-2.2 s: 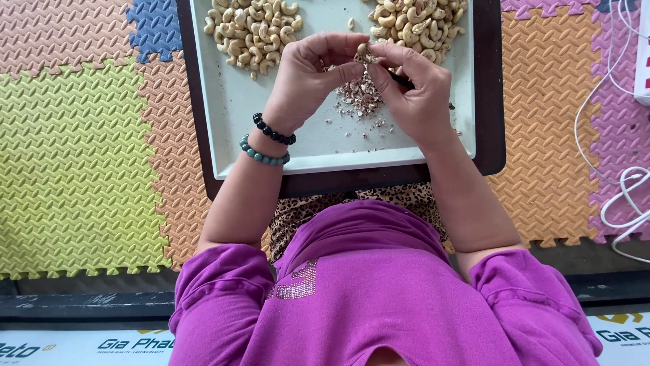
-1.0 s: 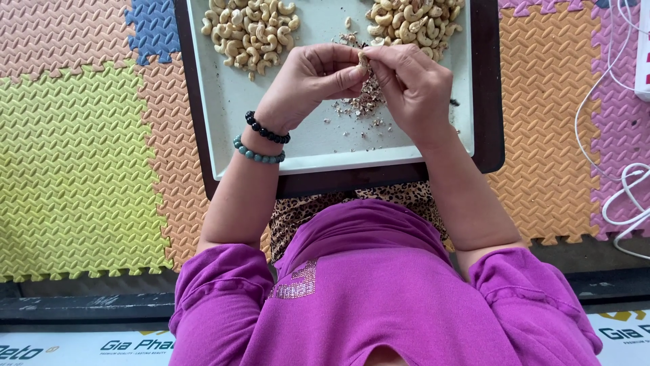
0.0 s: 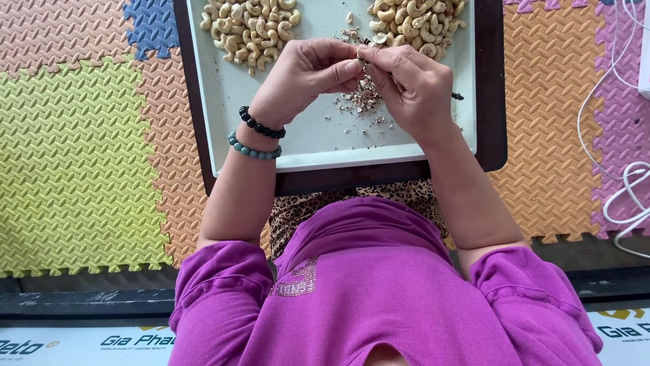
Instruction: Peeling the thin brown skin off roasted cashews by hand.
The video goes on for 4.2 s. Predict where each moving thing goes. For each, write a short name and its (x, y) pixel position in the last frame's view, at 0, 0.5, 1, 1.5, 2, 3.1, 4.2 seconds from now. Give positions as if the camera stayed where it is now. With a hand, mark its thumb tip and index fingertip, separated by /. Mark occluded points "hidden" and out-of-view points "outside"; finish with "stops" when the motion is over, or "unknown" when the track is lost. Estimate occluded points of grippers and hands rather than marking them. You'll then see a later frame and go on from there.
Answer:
left hand: (353, 70)/(361, 59) (352, 72)/(361, 61) (349, 78)/(358, 63) (350, 73)/(359, 62) (351, 72)/(363, 62) (359, 70)/(358, 28) (358, 70)/(363, 33)
right hand: (365, 64)/(361, 49) (365, 68)/(362, 48) (365, 70)/(363, 49) (365, 69)/(361, 51) (368, 61)/(363, 50) (364, 67)/(370, 37) (370, 62)/(371, 46)

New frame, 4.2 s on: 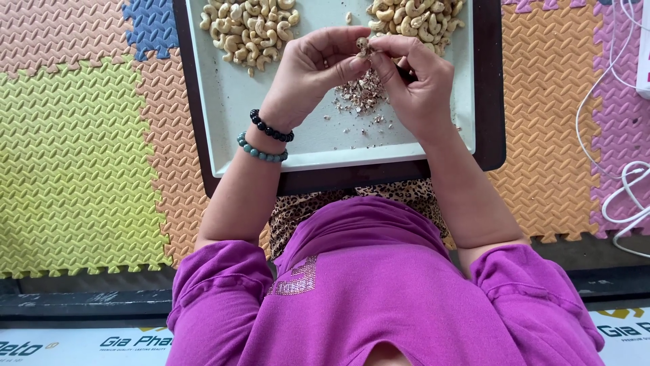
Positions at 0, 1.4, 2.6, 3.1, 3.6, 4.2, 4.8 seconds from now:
left hand: (359, 67)/(365, 30) (359, 66)/(358, 34) (354, 58)/(367, 33) (355, 63)/(365, 33) (355, 61)/(366, 36) (349, 55)/(365, 44) (352, 60)/(366, 48)

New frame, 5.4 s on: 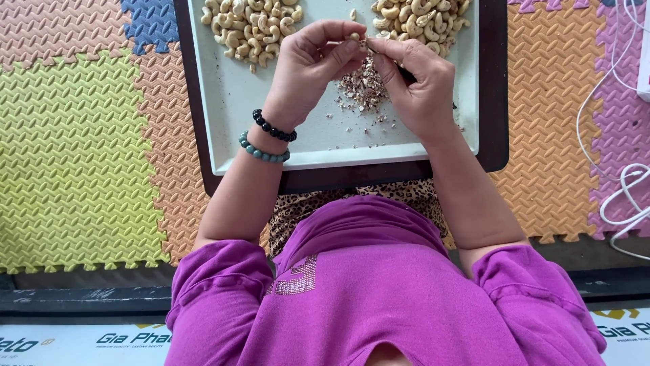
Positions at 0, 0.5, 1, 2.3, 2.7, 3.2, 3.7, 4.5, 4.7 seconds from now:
small black-handled peeling knife: (406, 74) (406, 75) (406, 76) (404, 75) (405, 76) (406, 75) (408, 74) (418, 74) (424, 74)
whole cashew with skin patches: (355, 40) (360, 37) (361, 38) (362, 40) (363, 40) (365, 42) (368, 47) (370, 51) (368, 53)
left hand: (354, 47)/(359, 29) (356, 49)/(362, 25) (354, 47)/(363, 26) (365, 59)/(367, 19) (366, 61)/(367, 24) (365, 59)/(368, 24) (367, 64)/(372, 31) (364, 63)/(371, 46) (363, 60)/(369, 50)

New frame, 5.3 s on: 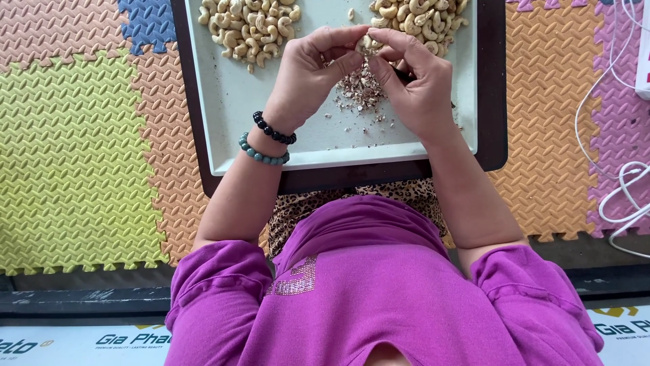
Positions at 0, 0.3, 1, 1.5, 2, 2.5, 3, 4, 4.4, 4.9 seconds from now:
small black-handled peeling knife: (403, 76) (403, 75) (406, 78) (405, 78) (405, 79) (405, 76) (405, 74) (414, 76) (423, 77) (409, 74)
left hand: (362, 61)/(365, 30) (362, 63)/(366, 34) (362, 65)/(364, 40) (362, 60)/(365, 27) (354, 45)/(360, 32) (366, 70)/(365, 30) (366, 73)/(368, 36) (362, 72)/(365, 37) (364, 71)/(366, 47) (357, 56)/(359, 36)
right hand: (367, 64)/(374, 34) (366, 64)/(374, 35) (373, 54)/(370, 39) (370, 63)/(378, 30) (372, 64)/(369, 49) (368, 64)/(375, 37) (370, 62)/(376, 41) stops

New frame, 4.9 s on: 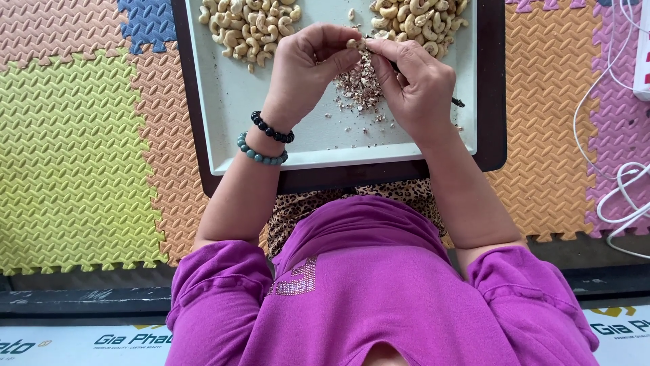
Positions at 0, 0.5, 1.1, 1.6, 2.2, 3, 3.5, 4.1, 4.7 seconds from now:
small black-handled peeling knife: (407, 74) (404, 76) (404, 79) (406, 79) (404, 79) (411, 78) (421, 78) (419, 80) (442, 70)
whole cashew with skin patches: (354, 46) (359, 46) (361, 47) (357, 47) (363, 52) (368, 56) (365, 57) (368, 57) hidden
left hand: (356, 56)/(358, 36) (356, 50)/(362, 35) (355, 56)/(360, 37) (356, 57)/(358, 22) (364, 73)/(367, 38) (367, 75)/(367, 50) (366, 69)/(366, 55) (373, 79)/(366, 52) (295, 20)/outside
right hand: (373, 55)/(370, 41) (369, 63)/(368, 43) (372, 58)/(370, 42) (374, 62)/(372, 44) (372, 66)/(372, 49) (383, 54)/(382, 43) (375, 58)/(374, 42) (381, 55)/(381, 41) (420, 43)/(424, 28)

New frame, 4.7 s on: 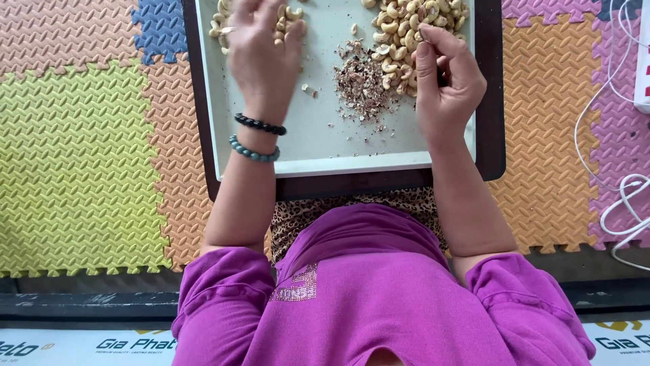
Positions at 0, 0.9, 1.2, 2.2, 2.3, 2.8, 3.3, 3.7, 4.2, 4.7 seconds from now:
small black-handled peeling knife: (441, 73) (420, 80) (409, 78) (419, 84) (419, 85) (410, 82) (412, 82) (411, 80) (414, 77) (437, 70)
small cashew piece: hidden (371, 33) (372, 51) (370, 58) (370, 60) (367, 55) (367, 56) (365, 57) hidden hidden
left hand: (298, 24)/outside (370, 47)/(372, 25) (369, 67)/(370, 42) (367, 71)/(366, 51) (367, 73)/(366, 53) (361, 61)/(367, 49) (365, 70)/(367, 47) (368, 73)/(363, 54) (357, 58)/(357, 43) (358, 34)/(362, 37)
right hand: (420, 46)/(423, 32) (389, 60)/(393, 36) (381, 66)/(381, 43) (380, 67)/(375, 48) (378, 65)/(375, 50) (380, 66)/(378, 52) (377, 62)/(372, 46) (381, 62)/(381, 46) (388, 58)/(385, 43) (413, 45)/(418, 30)

